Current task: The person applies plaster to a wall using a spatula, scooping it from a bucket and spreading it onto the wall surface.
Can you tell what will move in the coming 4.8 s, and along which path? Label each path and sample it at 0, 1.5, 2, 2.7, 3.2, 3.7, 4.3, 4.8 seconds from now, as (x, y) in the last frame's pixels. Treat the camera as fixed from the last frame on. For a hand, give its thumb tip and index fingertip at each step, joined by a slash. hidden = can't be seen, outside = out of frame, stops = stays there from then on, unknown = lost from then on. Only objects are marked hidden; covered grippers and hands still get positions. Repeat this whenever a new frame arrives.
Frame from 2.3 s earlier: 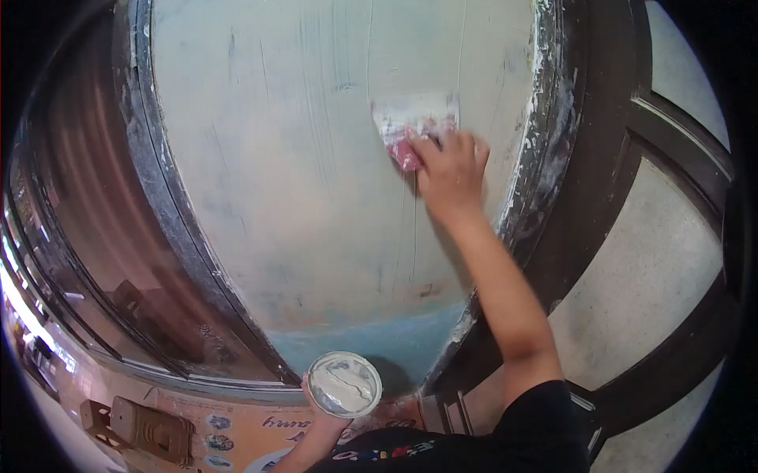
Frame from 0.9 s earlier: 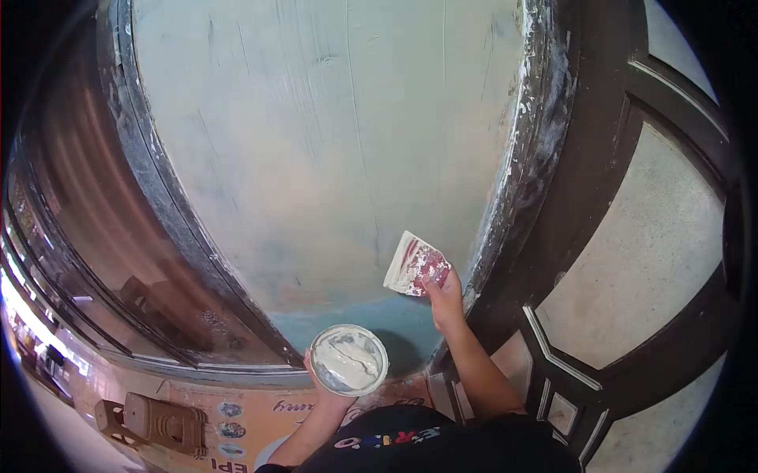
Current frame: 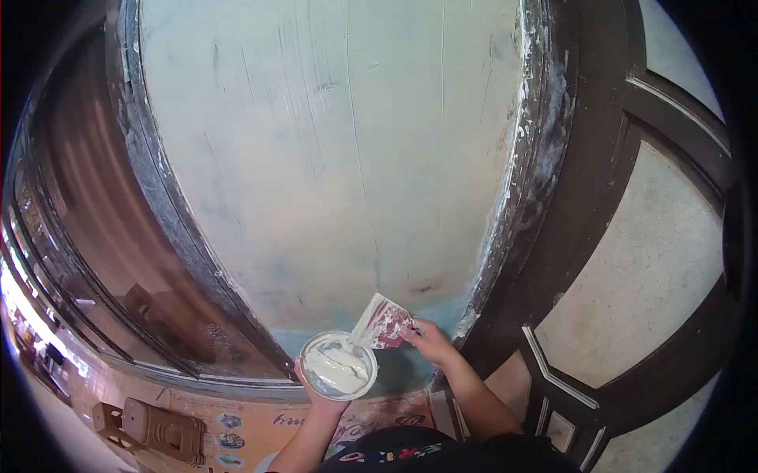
red plaster spatula: (385, 324) (424, 297) (420, 299) (424, 317) (477, 246) (544, 61) (484, 84) (447, 315)
small round plaster bucket: (338, 365) (346, 389) (347, 393) (350, 392) (352, 391) (354, 388) (359, 382) (376, 377)
left hand: (297, 357)/(328, 339) (305, 378)/(339, 361) (305, 383)/(342, 368) (309, 381)/(343, 366) (310, 380)/(344, 365) (310, 378)/(344, 360) (318, 372)/(351, 356) (336, 364)/(371, 350)
right hand: (401, 329)/(394, 325) (431, 304)/(429, 301) (425, 303)/(422, 307) (430, 323)/(427, 327) (496, 256)/(497, 248) (560, 62)/(562, 52) (480, 118)/(478, 97) (443, 340)/(439, 327)

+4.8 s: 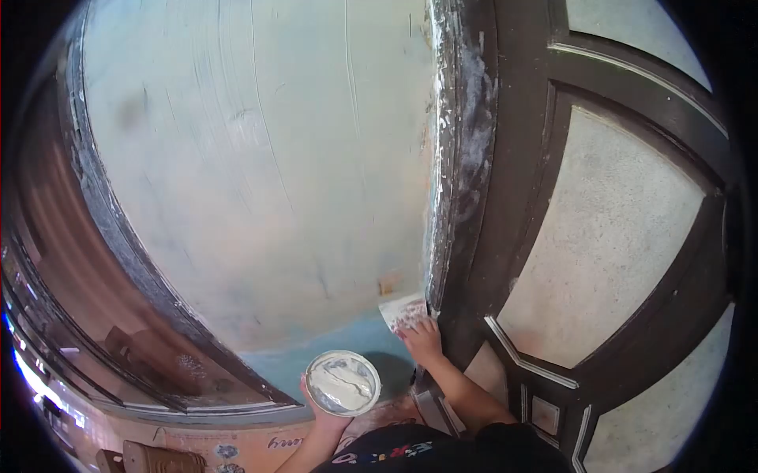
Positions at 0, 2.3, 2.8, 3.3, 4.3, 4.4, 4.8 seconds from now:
red plaster spatula: (405, 313) outside outside outside (396, 158) (396, 180) (403, 263)
small round plaster bucket: (342, 383) hidden hidden (347, 382) (346, 428) (346, 429) (340, 432)
right hand: (406, 338)/(399, 326) outside outside outside (398, 187)/(385, 168) (399, 206)/(386, 188) (404, 277)/(395, 269)

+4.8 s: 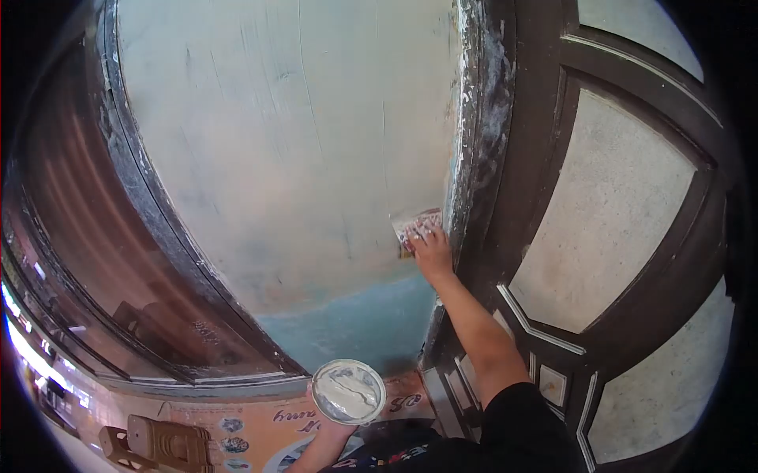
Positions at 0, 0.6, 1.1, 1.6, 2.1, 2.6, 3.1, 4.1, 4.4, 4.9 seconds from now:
red plaster spatula: (417, 229) (416, 292) (405, 291) (370, 319) (353, 325) (342, 326) (345, 339) (404, 276) (414, 269) (407, 275)
small round plaster bucket: (348, 393) (343, 398) (331, 382) (322, 360) (309, 355) (303, 350) (305, 350) (328, 342) (336, 342) (353, 340)
left hand: (309, 383)/(343, 367) (301, 390)/(336, 374) (287, 376)/(319, 355) (276, 355)/(313, 330) (263, 354)/(294, 327) (258, 349)/(289, 324) (265, 347)/(293, 322) (291, 335)/(318, 318) (298, 336)/(326, 320) (316, 333)/(344, 316)
right hand: (417, 244)/(409, 235) (416, 310)/(412, 297) (417, 292)/(417, 283) (383, 304)/(382, 296) (369, 320)/(375, 320) (364, 320)/(365, 326) (376, 325)/(363, 324) (411, 281)/(408, 279) (421, 278)/(421, 269) (413, 283)/(409, 277)

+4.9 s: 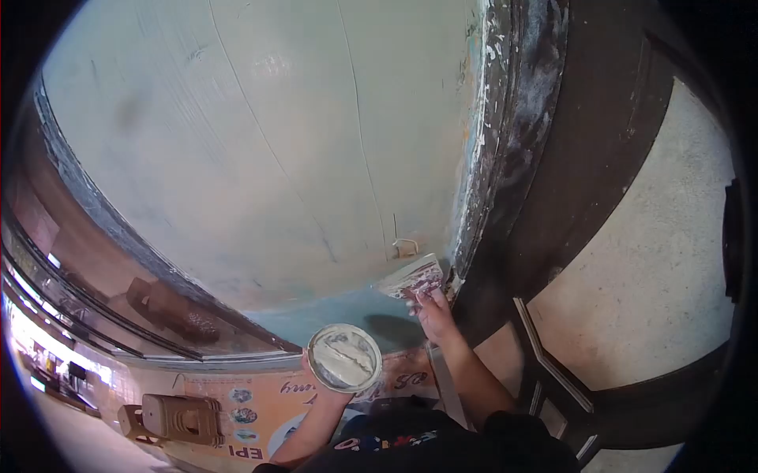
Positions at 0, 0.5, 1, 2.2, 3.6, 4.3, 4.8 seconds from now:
red plaster spatula: (413, 280) (414, 251) (413, 279) (420, 288) (411, 310) (417, 314) (425, 97)
left hand: (302, 350)/(335, 330) (295, 339)/(328, 324) (291, 337)/(324, 323) (303, 341)/(338, 326) unknown
right hand: (419, 291)/(416, 282) (417, 267)/(413, 263) (419, 289)/(414, 285) (429, 293)/(424, 295) (417, 313)/(415, 317) (422, 320)/(420, 319) (458, 136)/(471, 111)

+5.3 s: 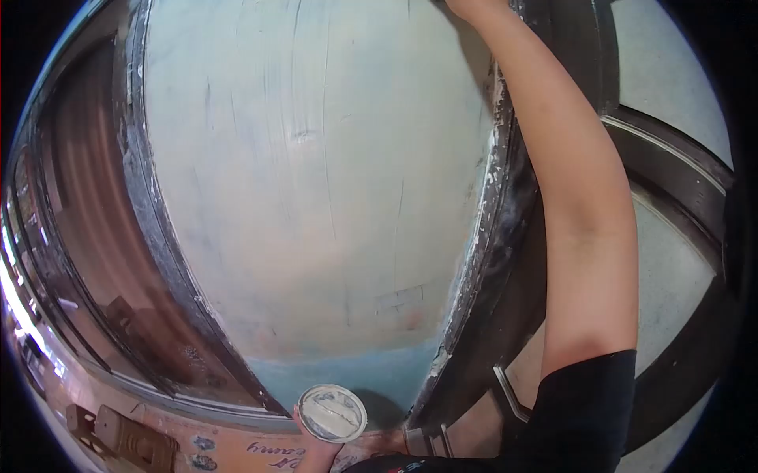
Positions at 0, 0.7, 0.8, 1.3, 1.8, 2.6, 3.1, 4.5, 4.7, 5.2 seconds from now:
red plaster spatula: (441, 4) (416, 235) (413, 275) (406, 360) (396, 296) (322, 28) (368, 303) (334, 183) (334, 181) (352, 201)
small round plaster bucket: (332, 414) (323, 442) (323, 450) (323, 457) (342, 443) (326, 432) (312, 434) (317, 426) (320, 424) (314, 421)
left hand: (293, 407)/(324, 391) (281, 434)/(314, 422) (284, 439)/(318, 427) (284, 450)/(317, 435) (301, 437)/(333, 421) (286, 431)/(311, 411) (274, 426)/(305, 412) (279, 419)/(309, 404) (281, 417)/(311, 403) (275, 412)/(303, 397)
right hand: outside (412, 268)/(406, 244) (408, 304)/(404, 284) (403, 380)/(401, 366) (418, 314)/(410, 297) (336, 50)/(323, 35) (369, 324)/(358, 313) (345, 191)/(347, 165) (344, 190)/(346, 166) (363, 202)/(366, 182)

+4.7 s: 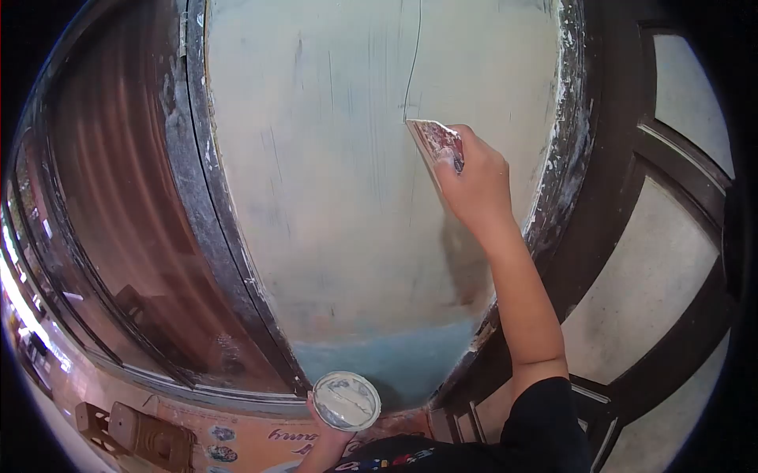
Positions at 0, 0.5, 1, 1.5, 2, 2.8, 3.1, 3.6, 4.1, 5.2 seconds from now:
red plaster spatula: (436, 148) (450, 171) (433, 146) (406, 142) (436, 212) (397, 340) (396, 333) (382, 346) hidden (381, 305)
small round plaster bucket: (347, 401) (344, 398) (341, 382) (337, 392) (332, 395) (323, 373) (328, 373) (322, 368) (324, 370) (315, 400)
left hand: (306, 394)/(338, 378) (302, 389)/(333, 372) (294, 372)/(332, 352) (291, 384)/(328, 364) (278, 387)/(320, 363) (262, 365)/(312, 335) (265, 365)/(315, 335) (265, 362)/(307, 332) (273, 369)/(309, 341) (270, 385)/(310, 371)
right hand: (447, 159)/(450, 136) (464, 173)/(465, 155) (447, 160)/(447, 134) (416, 173)/(416, 164) (451, 206)/(448, 190) (412, 350)/(405, 325) (412, 344)/(404, 324) (409, 348)/(392, 326) outside (377, 325)/(368, 309)

